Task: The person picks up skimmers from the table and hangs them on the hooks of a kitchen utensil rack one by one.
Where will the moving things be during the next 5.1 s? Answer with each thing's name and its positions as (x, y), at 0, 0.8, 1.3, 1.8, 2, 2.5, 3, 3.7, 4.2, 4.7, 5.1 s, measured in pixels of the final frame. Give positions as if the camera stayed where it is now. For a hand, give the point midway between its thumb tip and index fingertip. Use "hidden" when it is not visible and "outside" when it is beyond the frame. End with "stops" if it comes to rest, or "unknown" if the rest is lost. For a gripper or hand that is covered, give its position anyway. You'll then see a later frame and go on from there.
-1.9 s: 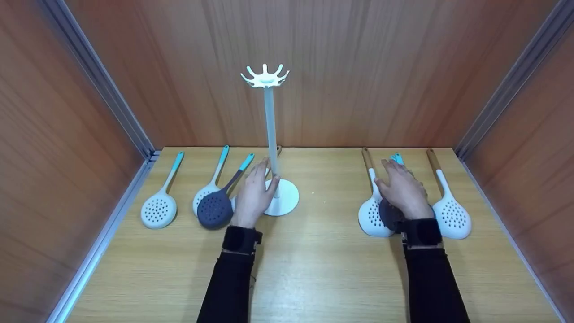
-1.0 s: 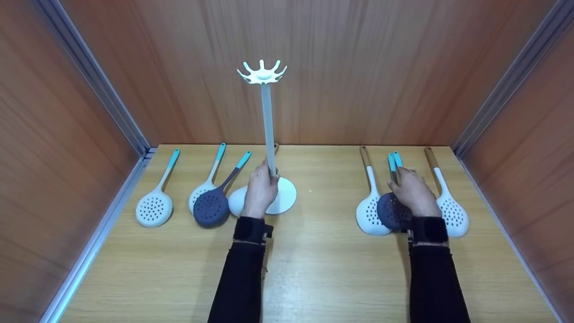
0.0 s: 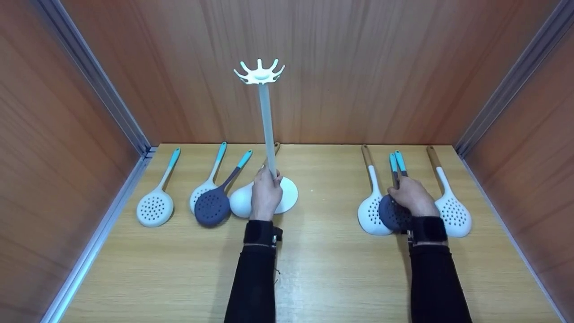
white utensil rack with hooks: (268, 136) (278, 137) (282, 138) stops
dark skimmer with turquoise handle: (396, 192) (397, 189) (397, 176) (392, 165) (390, 160) (386, 156) (381, 152) (378, 148) (376, 147) (370, 149) (361, 152)
right hand: (389, 192) (393, 183) (394, 173) (391, 163) (389, 159) (384, 155) (379, 152) (378, 150) (375, 151) (370, 152) (364, 154)

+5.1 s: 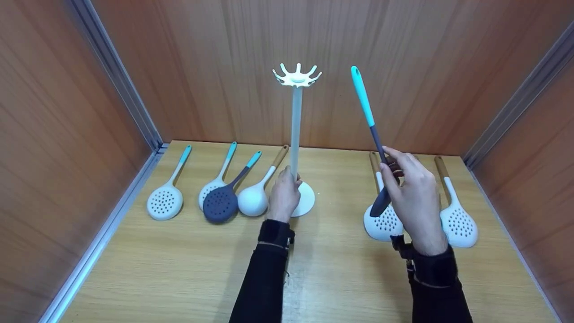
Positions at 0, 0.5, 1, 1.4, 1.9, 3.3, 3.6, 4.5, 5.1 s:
dark skimmer with turquoise handle: (380, 152) (372, 153) (362, 154) (359, 155) (359, 155) (340, 156) (337, 156) (324, 149) (318, 146)
right hand: (378, 158) (370, 159) (362, 160) (360, 161) (358, 161) (337, 163) (333, 165) (318, 159) (313, 157)

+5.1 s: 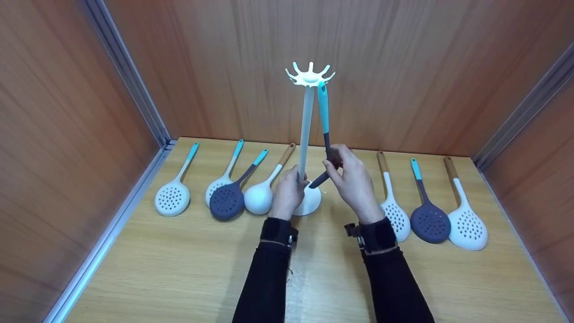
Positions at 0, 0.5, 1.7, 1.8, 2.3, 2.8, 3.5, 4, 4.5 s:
right hand: (322, 157) (318, 158) (337, 153) (340, 154) (355, 155) (364, 159) (372, 167) (373, 174) (374, 179)

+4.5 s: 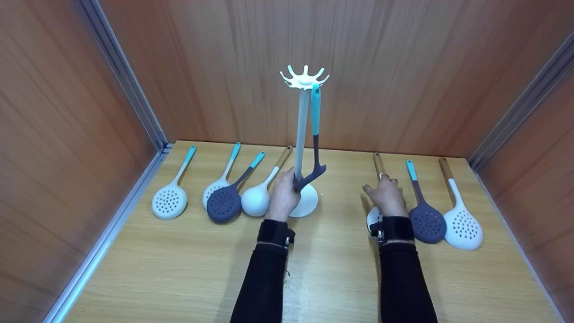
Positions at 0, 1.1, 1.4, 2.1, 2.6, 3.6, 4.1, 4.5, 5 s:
white skimmer with wooden handle: (382, 196) (384, 196) (384, 194) (384, 189) (384, 182) (387, 176) (389, 171) (394, 168) (396, 164)
right hand: (370, 180) (371, 180) (372, 181) (372, 180) (373, 176) (377, 168) (378, 166) (380, 164) (382, 160)

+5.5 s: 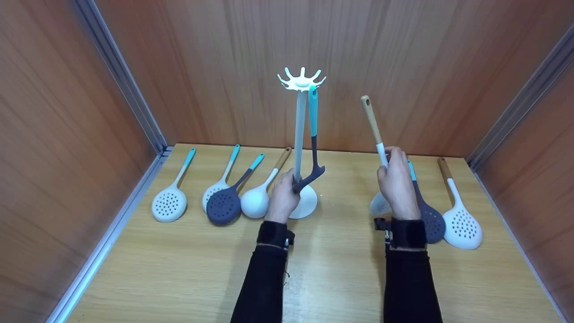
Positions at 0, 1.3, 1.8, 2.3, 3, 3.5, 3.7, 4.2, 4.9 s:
white skimmer with wooden handle: (384, 160) (384, 154) (384, 151) (384, 149) (384, 146) (376, 146) (371, 144) (367, 145) (363, 146)
right hand: (380, 158) (380, 152) (380, 149) (380, 147) (380, 144) (372, 143) (367, 142) (362, 141) (358, 141)

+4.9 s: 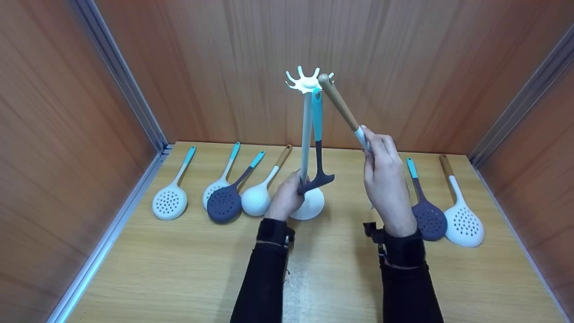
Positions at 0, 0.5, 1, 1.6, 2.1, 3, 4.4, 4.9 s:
white skimmer with wooden handle: (365, 145) (367, 144) (365, 144) (363, 146) (362, 147) (352, 150) (341, 149) (339, 149)
right hand: (359, 140) (361, 140) (360, 141) (358, 142) (356, 143) (346, 147) (335, 153) (334, 154)

